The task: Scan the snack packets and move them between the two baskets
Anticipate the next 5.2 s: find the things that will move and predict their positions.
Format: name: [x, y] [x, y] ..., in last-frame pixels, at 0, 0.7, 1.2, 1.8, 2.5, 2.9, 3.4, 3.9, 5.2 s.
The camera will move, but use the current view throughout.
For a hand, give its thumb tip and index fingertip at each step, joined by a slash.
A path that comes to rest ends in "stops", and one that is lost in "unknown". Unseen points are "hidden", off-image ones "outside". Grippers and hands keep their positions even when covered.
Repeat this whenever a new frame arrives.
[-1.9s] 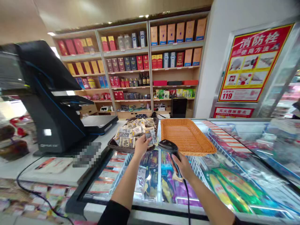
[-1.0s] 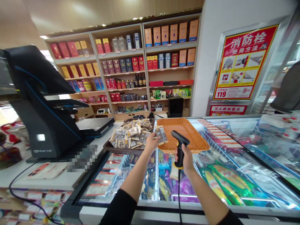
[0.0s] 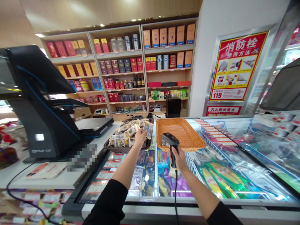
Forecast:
black and yellow barcode scanner: [171, 142] [164, 146] [181, 140] [177, 141] [169, 143] [166, 146] [166, 145] [184, 140] [165, 143]
small clear snack packet: [148, 129] [149, 133] [163, 132] [166, 140] hidden hidden hidden hidden hidden
small clear snack packet: hidden hidden hidden hidden [143, 126] [145, 131] [149, 133] [167, 136] hidden
left hand: [147, 131]/[147, 131] [149, 135]/[147, 134] [160, 134]/[160, 134] [135, 140]/[141, 133] [145, 129]/[144, 129] [148, 135]/[147, 130] [148, 137]/[150, 132] [159, 139]/[165, 134] [141, 125]/[142, 127]
right hand: [172, 147]/[171, 151] [164, 153]/[165, 157] [182, 143]/[178, 145] [179, 145]/[175, 147] [170, 151]/[169, 155] [167, 153]/[167, 158] [168, 154]/[167, 159] [184, 143]/[181, 145] [165, 148]/[165, 152]

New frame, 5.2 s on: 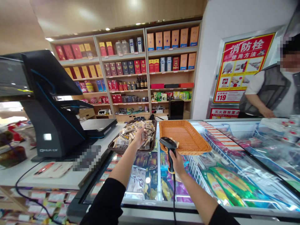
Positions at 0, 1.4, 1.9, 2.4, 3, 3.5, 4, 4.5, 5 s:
black and yellow barcode scanner: [169, 146] [185, 141] [180, 142] [175, 145] [173, 144] [166, 147] [179, 143] [192, 141] [171, 145]
small clear snack packet: [142, 133] [172, 139] [172, 139] [172, 139] [172, 139] [172, 139] [172, 139] hidden hidden
small clear snack packet: hidden hidden hidden hidden hidden [151, 135] [156, 134] [173, 135] [175, 137]
left hand: [145, 126]/[146, 129] [168, 135]/[171, 131] [146, 138]/[141, 140] [141, 145]/[135, 137] unknown
right hand: [170, 150]/[169, 155] [185, 145]/[183, 149] [179, 148]/[177, 151] [175, 150]/[174, 154] [173, 152]/[172, 157] [167, 157]/[168, 158] [179, 148]/[177, 152] [191, 145]/[188, 149] [172, 151]/[171, 156]

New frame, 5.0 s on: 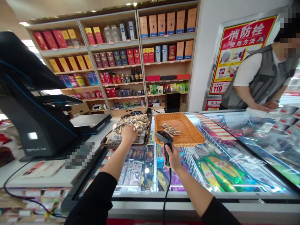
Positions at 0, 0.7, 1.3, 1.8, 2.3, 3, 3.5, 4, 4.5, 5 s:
black and yellow barcode scanner: [165, 139] [161, 141] [156, 143] [171, 138] [171, 137] [150, 146] [149, 148] [150, 147] [179, 137] [166, 138]
small clear snack packet: hidden hidden hidden hidden hidden [136, 135] [135, 135] [135, 134] [166, 133] hidden
left hand: [139, 130]/[134, 128] [140, 129]/[139, 131] [141, 130]/[137, 131] [145, 128]/[146, 128] [142, 132]/[141, 133] [137, 135]/[137, 136] [132, 134]/[132, 133] [132, 134]/[132, 134] [159, 133]/[159, 129] [146, 134]/[143, 128]
right hand: [166, 145]/[165, 150] [161, 150]/[162, 154] [157, 151]/[158, 156] [171, 143]/[169, 148] [170, 144]/[170, 148] [151, 153]/[153, 157] [149, 157]/[150, 159] [150, 156]/[152, 159] [178, 141]/[176, 145] [164, 146]/[163, 150]

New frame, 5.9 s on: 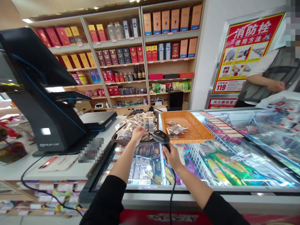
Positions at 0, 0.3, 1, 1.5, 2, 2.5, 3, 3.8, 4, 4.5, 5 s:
black and yellow barcode scanner: [162, 139] [162, 139] [186, 132] [169, 137] [165, 138] [166, 137] [189, 133] [171, 136] [170, 137] [170, 137] [166, 138]
small clear snack packet: [149, 124] [148, 124] [174, 130] hidden hidden hidden hidden hidden hidden hidden hidden
small clear snack packet: hidden hidden hidden hidden [150, 127] [154, 129] [173, 127] hidden hidden hidden hidden
left hand: [148, 130]/[144, 130] [148, 130]/[144, 130] [165, 132]/[172, 130] [137, 126]/[138, 124] [149, 129]/[149, 127] [151, 133]/[152, 130] [161, 128]/[167, 126] [147, 133]/[139, 127] [140, 130]/[138, 129] [149, 128]/[146, 127] [150, 132]/[148, 130]
right hand: [163, 146]/[164, 150] [162, 146]/[164, 151] [185, 138]/[182, 141] [169, 144]/[169, 148] [166, 146]/[166, 149] [168, 145]/[166, 148] [189, 137]/[185, 140] [172, 143]/[170, 147] [171, 143]/[170, 147] [170, 144]/[169, 148] [167, 145]/[166, 150]

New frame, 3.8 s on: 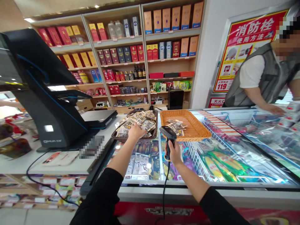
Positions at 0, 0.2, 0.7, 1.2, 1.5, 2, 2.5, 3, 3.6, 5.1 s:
black and yellow barcode scanner: [169, 134] [168, 135] [168, 135] [163, 136] [163, 136] [189, 132] [182, 131] [161, 137] [159, 138] [175, 133]
small clear snack packet: hidden hidden [145, 124] [149, 126] [149, 126] [171, 127] hidden hidden hidden hidden
left hand: [146, 131]/[138, 125] [139, 128]/[138, 127] [148, 126]/[145, 126] [149, 130]/[147, 128] [148, 130]/[147, 129] [166, 130]/[173, 130] [146, 128]/[140, 126] [148, 126]/[146, 125] [147, 127]/[144, 127] [148, 127]/[142, 127]
right hand: [169, 141]/[168, 145] [169, 141]/[168, 145] [167, 141]/[167, 146] [164, 143]/[164, 147] [164, 143]/[164, 147] [189, 135]/[185, 138] [182, 136]/[179, 139] [163, 145]/[163, 147] [160, 145]/[161, 148] [175, 137]/[174, 142]

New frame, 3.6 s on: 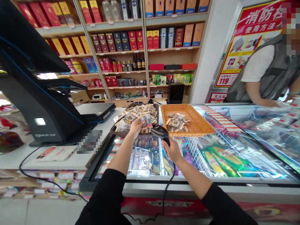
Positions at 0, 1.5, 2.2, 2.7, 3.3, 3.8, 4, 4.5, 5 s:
black and yellow barcode scanner: [161, 133] [177, 128] [174, 129] [164, 132] [174, 128] [181, 127] [178, 127] [176, 128] [163, 132]
small clear snack packet: hidden hidden [146, 120] [148, 116] [150, 113] hidden hidden hidden hidden
left hand: [147, 122]/[144, 122] [149, 122]/[141, 122] [148, 122]/[145, 123] [149, 120]/[148, 120] [150, 118]/[151, 117] [156, 118]/[155, 117] [149, 122]/[144, 120] [152, 123]/[146, 118] [148, 119]/[145, 119]
right hand: [162, 141]/[163, 143] [178, 133]/[176, 137] [175, 134]/[173, 139] [165, 141]/[165, 142] [174, 134]/[173, 139] [181, 132]/[179, 136] [178, 132]/[176, 136] [175, 134]/[174, 139] [164, 140]/[164, 140]

